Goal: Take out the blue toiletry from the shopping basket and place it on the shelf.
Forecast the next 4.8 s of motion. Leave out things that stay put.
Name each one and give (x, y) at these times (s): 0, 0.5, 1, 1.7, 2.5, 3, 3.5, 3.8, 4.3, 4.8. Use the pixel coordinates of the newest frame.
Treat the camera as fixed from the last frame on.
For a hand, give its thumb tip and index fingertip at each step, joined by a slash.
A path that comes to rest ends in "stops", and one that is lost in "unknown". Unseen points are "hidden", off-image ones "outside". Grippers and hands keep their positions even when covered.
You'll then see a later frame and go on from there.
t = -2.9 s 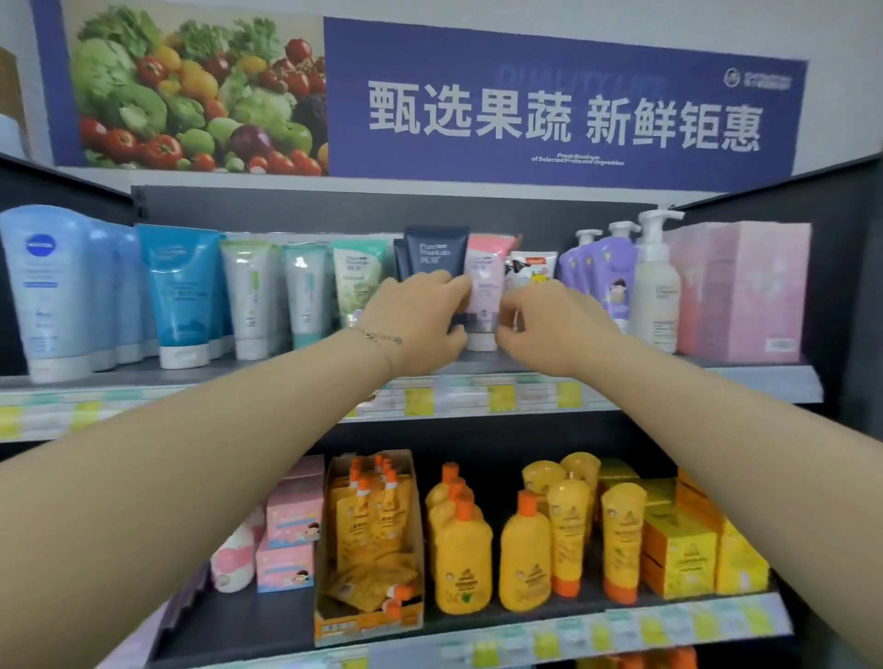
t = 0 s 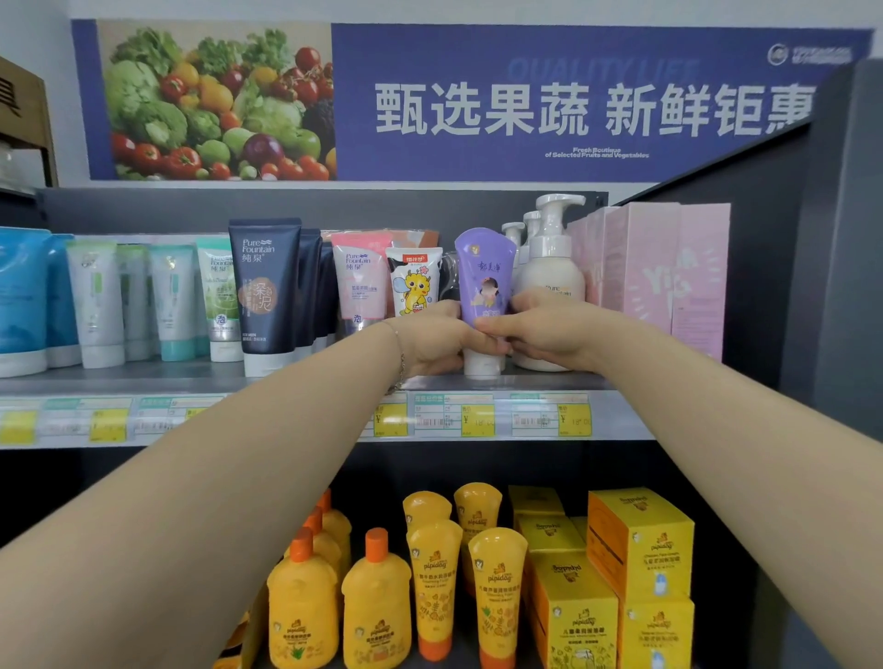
right hand: (466, 326)/(477, 331) (477, 330)/(498, 337) (485, 331)/(497, 328) (488, 327)/(504, 323) (485, 328)/(502, 332) (488, 327)/(508, 334) (492, 328)/(506, 337) (481, 330)/(497, 335) (489, 337)/(501, 333) (498, 322)/(526, 316)

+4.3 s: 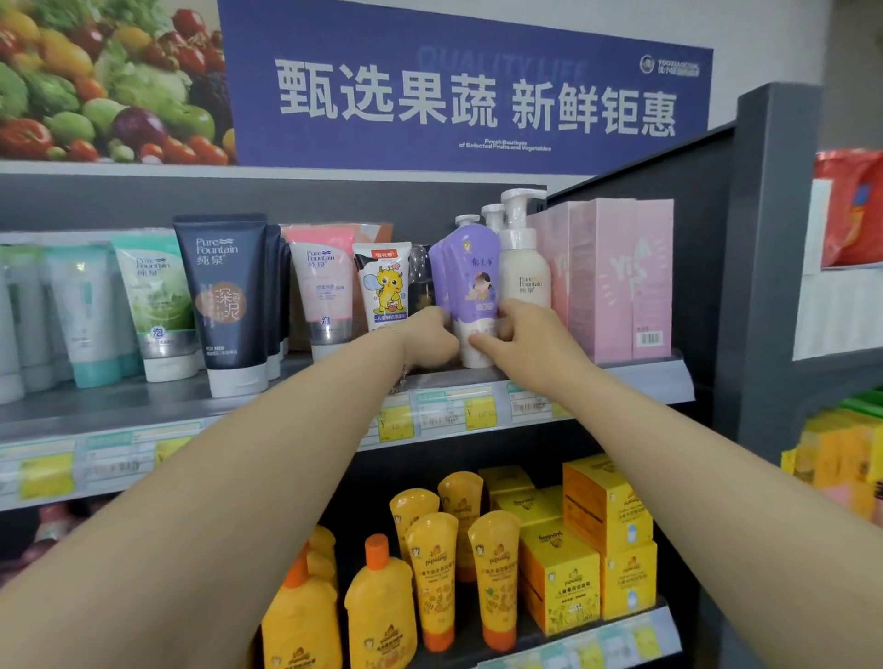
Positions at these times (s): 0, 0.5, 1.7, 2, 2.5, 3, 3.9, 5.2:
left hand: (454, 352)/(463, 339) (454, 339)/(444, 333) (458, 355)/(460, 357) (456, 348)/(448, 347) (392, 342)/(387, 341) (385, 337)/(381, 343) (385, 338)/(387, 333) (352, 341)/(351, 337)
right hand: (472, 330)/(482, 325) (483, 315)/(508, 307) (469, 323)/(491, 318) (484, 313)/(510, 290) (401, 321)/(399, 321) (389, 321)/(388, 318) (388, 324)/(382, 327) (357, 325)/(348, 331)

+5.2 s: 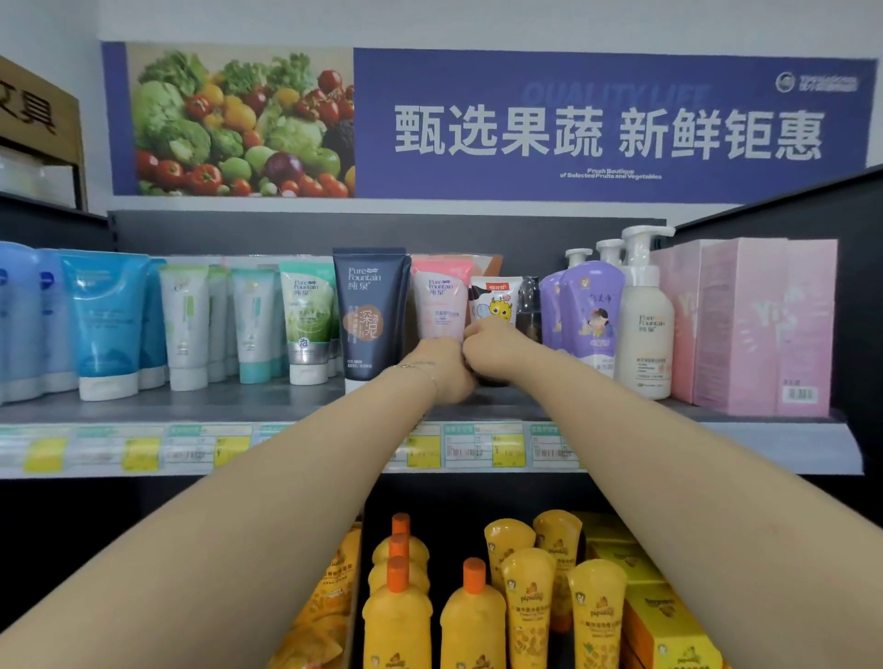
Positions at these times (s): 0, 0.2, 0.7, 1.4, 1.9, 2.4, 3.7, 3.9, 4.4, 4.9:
left hand: (464, 365)/(461, 360) (466, 366)/(457, 359) (462, 368)/(453, 364) (421, 362)/(423, 369) (344, 370)/(318, 377) (372, 368)/(352, 356) (372, 367)/(375, 342) (370, 368)/(371, 336) (368, 368)/(357, 328) (370, 366)/(368, 329)
right hand: (469, 350)/(460, 355) (464, 349)/(451, 354) (459, 349)/(451, 351) (442, 360)/(453, 370) (397, 372)/(418, 354) (361, 354)/(393, 345) (366, 347)/(380, 346) (359, 349)/(389, 335) (365, 354)/(390, 335) (369, 351)/(383, 355)

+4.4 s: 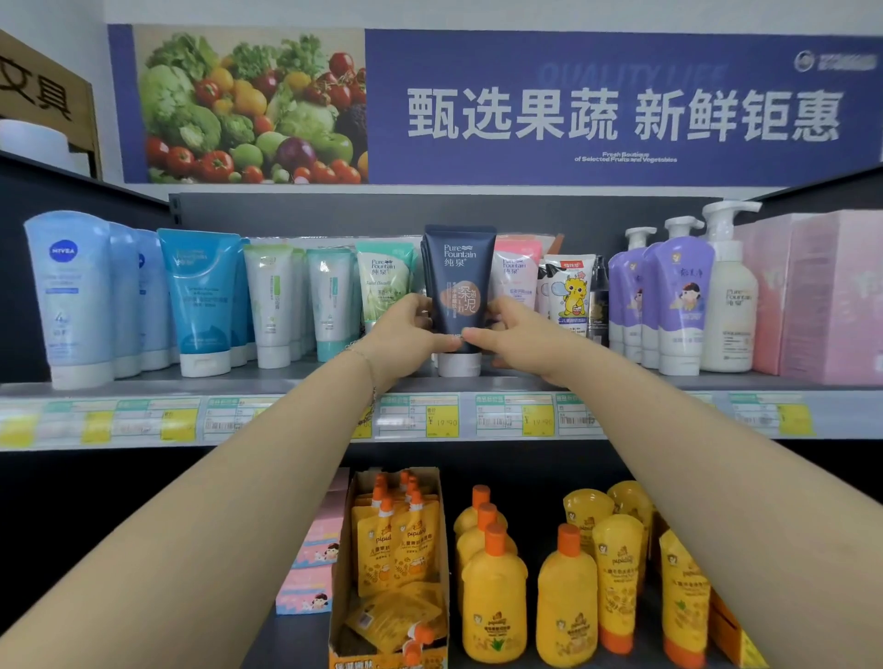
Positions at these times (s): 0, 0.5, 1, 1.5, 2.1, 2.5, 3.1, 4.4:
left hand: (463, 342)/(444, 305) (464, 341)/(454, 306) (440, 320)/(432, 309) (350, 341)/(348, 334) (352, 332)/(356, 314) unknown
right hand: (456, 329)/(471, 311) (459, 326)/(466, 331) (464, 324)/(480, 333) (385, 338)/(389, 347) (383, 325)/(382, 327) unknown

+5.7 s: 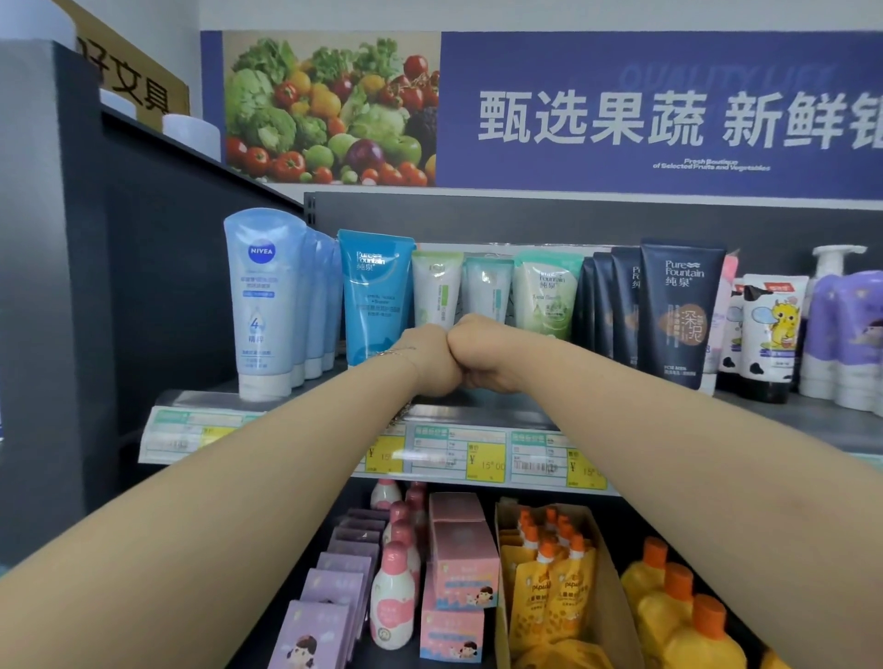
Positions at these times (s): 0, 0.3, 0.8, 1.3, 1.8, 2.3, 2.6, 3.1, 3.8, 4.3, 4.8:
left hand: (448, 362)/(440, 357) (452, 356)/(444, 355) (450, 358)/(444, 353) (358, 361)/(340, 344) (382, 351)/(353, 330) (377, 351)/(351, 335) (380, 351)/(353, 333) (362, 350)/(349, 327) (388, 345)/(376, 340) (429, 361)/(420, 348) (332, 404)/(331, 379)
right hand: (454, 348)/(435, 345) (455, 350)/(433, 347) (457, 349)/(455, 362) (415, 357)/(420, 361) (382, 349)/(379, 342) (380, 360)/(373, 341) (376, 350)/(379, 342) (382, 354)/(377, 351) (427, 339)/(437, 342) (478, 353)/(495, 357) (429, 404)/(436, 398)

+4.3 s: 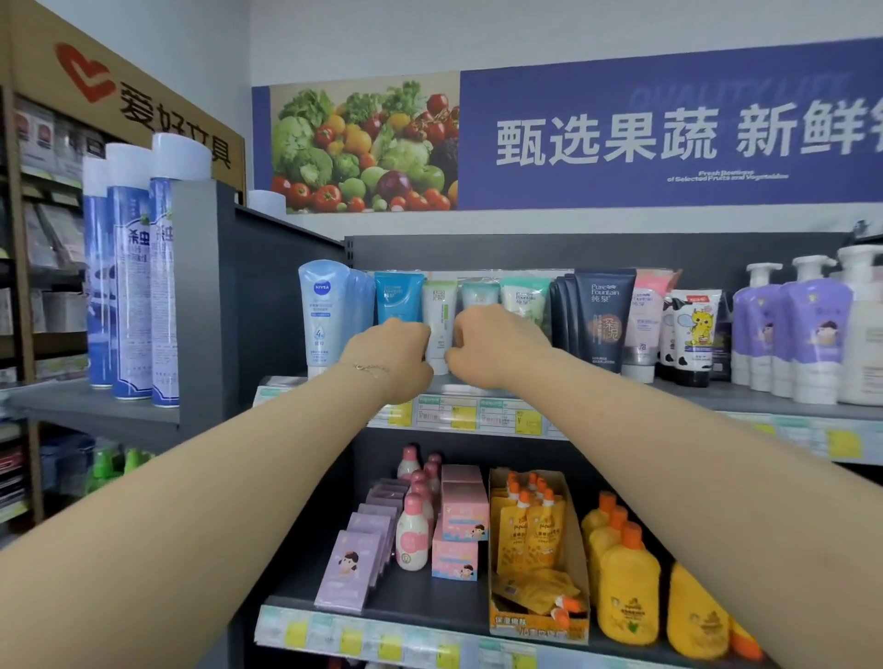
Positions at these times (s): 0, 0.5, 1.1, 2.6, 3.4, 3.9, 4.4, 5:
left hand: (425, 353)/(421, 345) (368, 378)/(367, 364) (340, 354)/(303, 331) (348, 360)/(341, 324) (345, 363)/(341, 314) (342, 360)/(324, 312) (335, 347)/(332, 334) (425, 398)/(423, 376)
right hand: (453, 346)/(464, 348) (424, 376)/(429, 374) (338, 343)/(356, 348) (319, 339)/(349, 330) (328, 350)/(344, 337) (329, 349)/(351, 342) (353, 346)/(367, 340) (451, 379)/(462, 366)

